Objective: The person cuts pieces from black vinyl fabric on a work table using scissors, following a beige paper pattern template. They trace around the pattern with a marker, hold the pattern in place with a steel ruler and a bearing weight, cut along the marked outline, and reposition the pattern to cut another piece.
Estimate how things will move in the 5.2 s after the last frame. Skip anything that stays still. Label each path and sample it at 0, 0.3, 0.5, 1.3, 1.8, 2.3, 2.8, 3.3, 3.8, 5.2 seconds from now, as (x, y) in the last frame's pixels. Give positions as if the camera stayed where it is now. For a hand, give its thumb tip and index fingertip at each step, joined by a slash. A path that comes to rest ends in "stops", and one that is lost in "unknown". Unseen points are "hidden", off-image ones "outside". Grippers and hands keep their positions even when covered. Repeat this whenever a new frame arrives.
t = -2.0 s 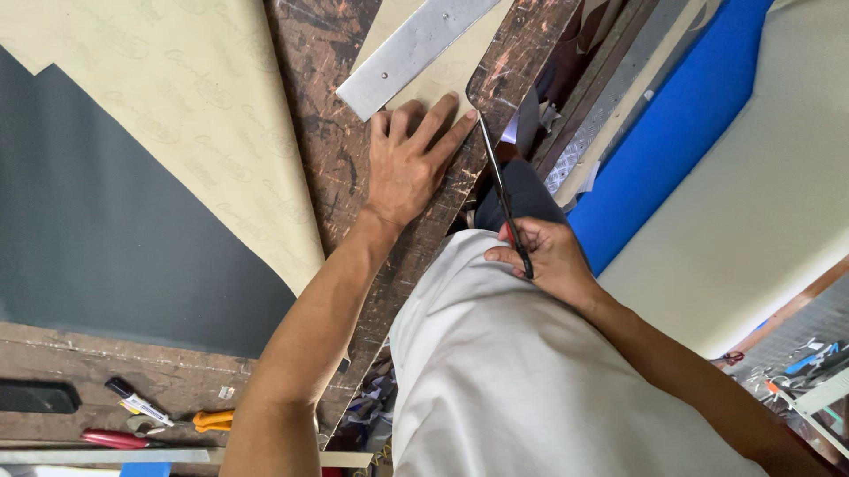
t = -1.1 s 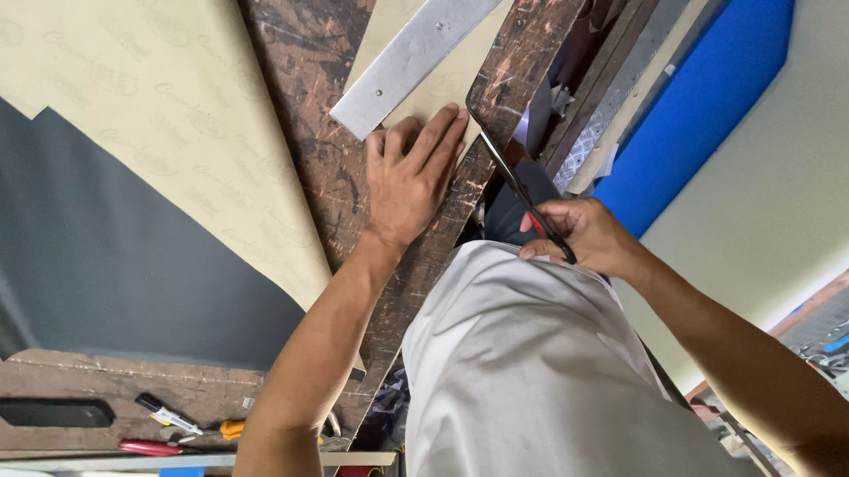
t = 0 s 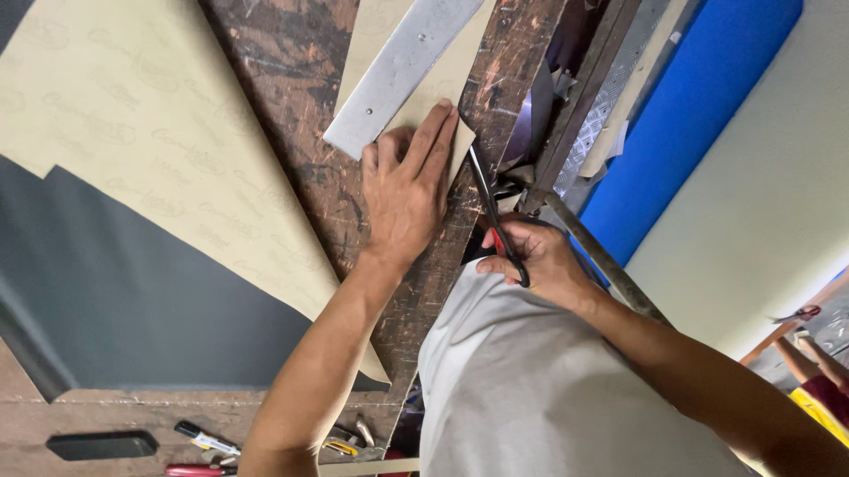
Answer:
scissors with red and black handles: (492, 212) (478, 214) (473, 214) (466, 214) (458, 217) (445, 215) (439, 214) stops
left hand: (445, 157)/(450, 111) (435, 159)/(449, 111) (436, 161)/(449, 112) (434, 131)/(447, 105) (430, 138)/(451, 110) (429, 136)/(452, 110) (428, 140)/(453, 112) (427, 129)/(454, 91) (418, 128)/(451, 87) (417, 128)/(449, 88)
right hand: (482, 269)/(486, 251) (463, 269)/(469, 251) (454, 270)/(463, 254) (441, 268)/(449, 253) (423, 269)/(437, 259) (406, 261)/(420, 254) (395, 257)/(411, 251) (391, 250)/(406, 244) (387, 244)/(403, 239) (396, 228)/(409, 228)

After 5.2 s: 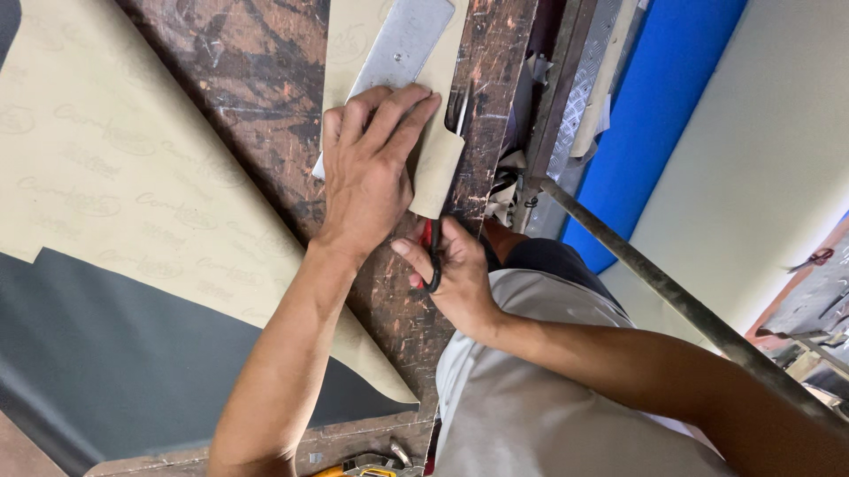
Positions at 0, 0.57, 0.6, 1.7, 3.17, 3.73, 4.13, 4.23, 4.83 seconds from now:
scissors with red and black handles: (435, 223) (515, 176) (525, 166) outside outside outside outside outside outside
left hand: (404, 144)/(430, 99) (428, 133)/(433, 95) (428, 131)/(433, 94) outside outside outside outside outside outside
right hand: (398, 248)/(412, 245) (474, 215)/(481, 216) (476, 217)/(483, 214) outside outside outside outside outside outside

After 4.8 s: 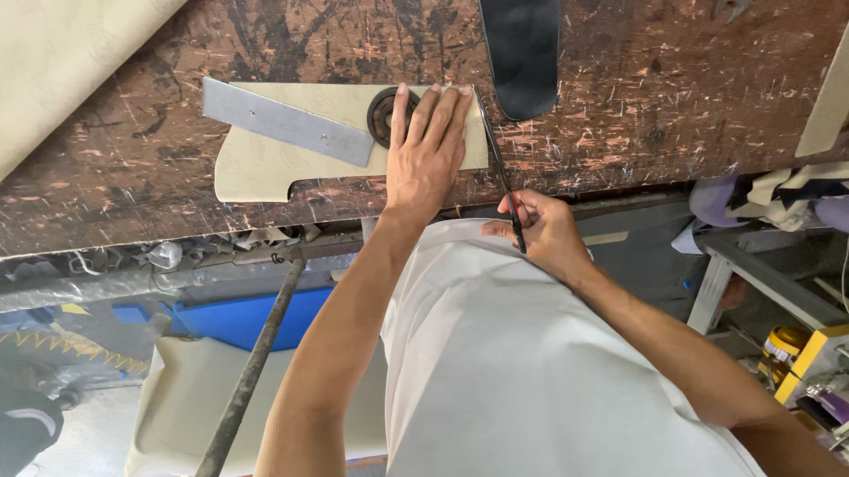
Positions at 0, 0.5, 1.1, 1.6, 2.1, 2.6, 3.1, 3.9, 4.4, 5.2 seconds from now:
scissors with red and black handles: (505, 183) (508, 172) (605, 102) (617, 91) (620, 89) (624, 82) (574, 149) (334, 241) (327, 244) (315, 251)
left hand: (460, 133)/(465, 89) (457, 130)/(464, 86) (435, 161)/(429, 124) (297, 185)/(259, 169) (317, 177)/(259, 163) (292, 183)/(258, 162) (253, 198)/(263, 169) (295, 161)/(295, 164) (309, 152)/(309, 152) (290, 175)/(291, 163)
right hand: (488, 229)/(502, 216) (491, 226)/(509, 211) (571, 149)/(584, 140) (583, 137)/(599, 135) (585, 133)/(601, 129) (587, 129)/(603, 128) (541, 191)/(553, 182) (331, 281)/(345, 268) (322, 285)/(339, 273) (316, 299)/(324, 287)

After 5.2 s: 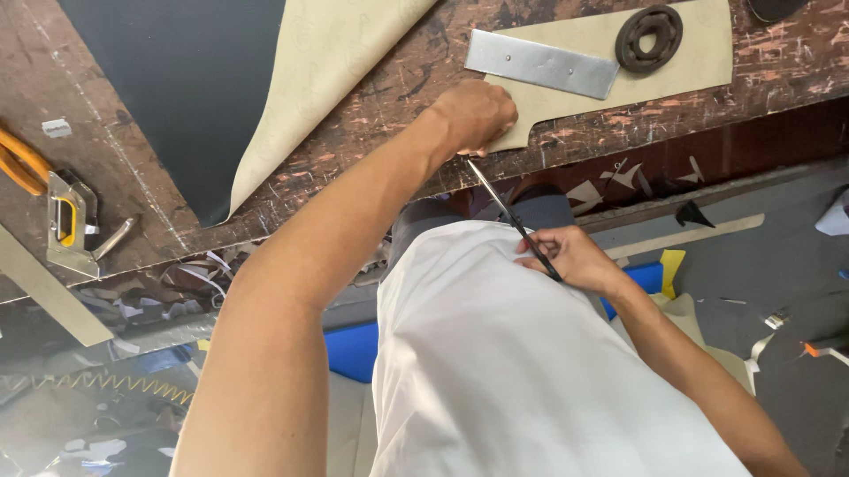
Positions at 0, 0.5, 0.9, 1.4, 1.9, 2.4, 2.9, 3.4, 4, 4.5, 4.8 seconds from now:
scissors with red and black handles: (511, 217) (508, 213) (512, 209) (517, 208) (652, 202) outside outside outside outside outside outside
steel ruler: (541, 64) (541, 64) (541, 64) (541, 64) (541, 64) (541, 64) (541, 64) (541, 64) (541, 64) (541, 64) (500, 78)
round dark ball bearing: (649, 40) (649, 40) (649, 40) (649, 40) (649, 40) (649, 40) (649, 40) (632, 39) outside outside outside
left hand: (482, 147)/(486, 135) (481, 144)/(484, 136) (480, 142)/(483, 137) (478, 148)/(478, 139) (476, 141)/(481, 137) (621, 120)/(654, 78) (744, 58)/outside (647, 66)/(637, 1) (811, 19)/outside (658, 26)/outside (516, 85)/(453, 116)
right hand: (518, 264)/(520, 255) (516, 258)/(511, 255) (516, 255)/(520, 247) (519, 258)/(524, 240) (645, 235)/(664, 206) (827, 115)/outside outside outside outside outside outside

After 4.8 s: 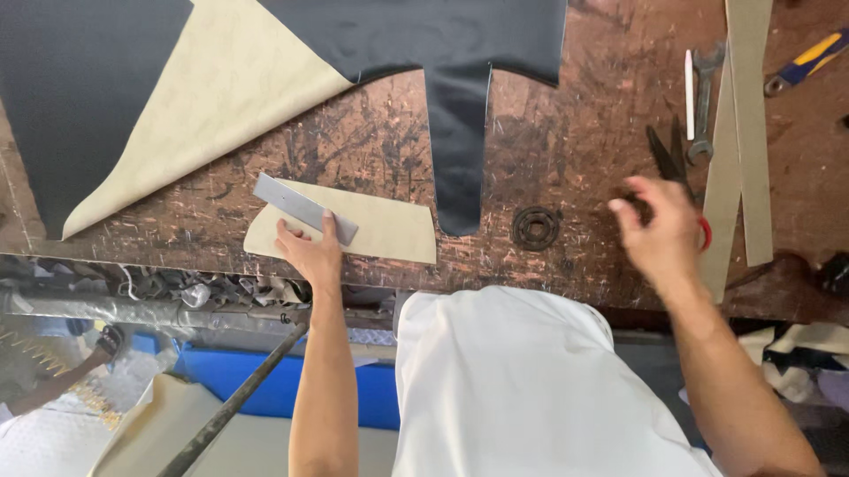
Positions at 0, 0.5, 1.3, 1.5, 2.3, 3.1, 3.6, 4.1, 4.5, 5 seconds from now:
steel ruler: (305, 209) (294, 205) (355, 230) (462, 228) (535, 207) stops
round dark ball bearing: (535, 228) (549, 230) (627, 224) stops
beige U-shaped cut piece: (358, 228) (358, 228) (358, 228) (358, 228) (358, 228) (380, 253) (201, 142) (302, 126) (241, 127) (177, 227)
large black vinyl sheet with beige backing: (252, 60) (252, 60) (252, 60) (252, 60) (257, 46) (40, 93) stops
left hand: (329, 215)/(281, 221) (322, 214)/(282, 215) (357, 244)/(356, 228) (455, 242)/(460, 227) (215, 53)/(169, 18) (282, 194)/(293, 177) (316, 199)/(348, 187) (273, 150)/(286, 139) (193, 186)/(179, 146) (288, 230)/(295, 171)
right hand: (613, 209)/(629, 185) (534, 246)/(544, 206) (530, 251)/(529, 227) (490, 240)/(489, 217) (503, 234)/(513, 213) (439, 278)/(448, 269) (328, 164)/(358, 152) (363, 232)/(371, 215) (332, 189)/(335, 164) outside

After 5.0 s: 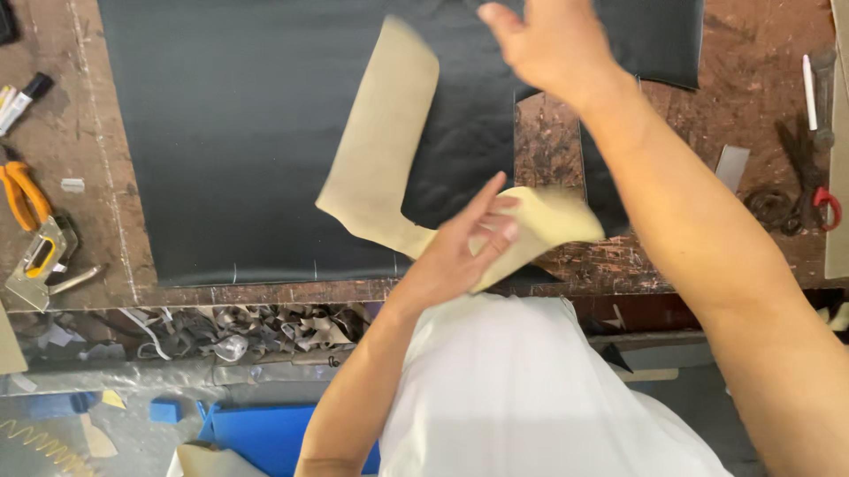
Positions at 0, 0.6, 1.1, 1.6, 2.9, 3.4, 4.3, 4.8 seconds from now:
beige U-shaped cut piece: (411, 238) (444, 249) (435, 253) (425, 248) (436, 246) (444, 246) (429, 248) (429, 250)
left hand: (507, 234)/(496, 179) (410, 211)/(393, 172) (394, 224)/(372, 189) (391, 220)/(371, 188) (429, 245)/(412, 202) (438, 251)/(429, 211) (394, 227)/(373, 191) (394, 226)/(373, 190)
right hand: (486, 10)/outside (534, 242)/(545, 249) (526, 223)/(562, 180) (509, 156)/(511, 113) (485, 228)/(498, 174) stops

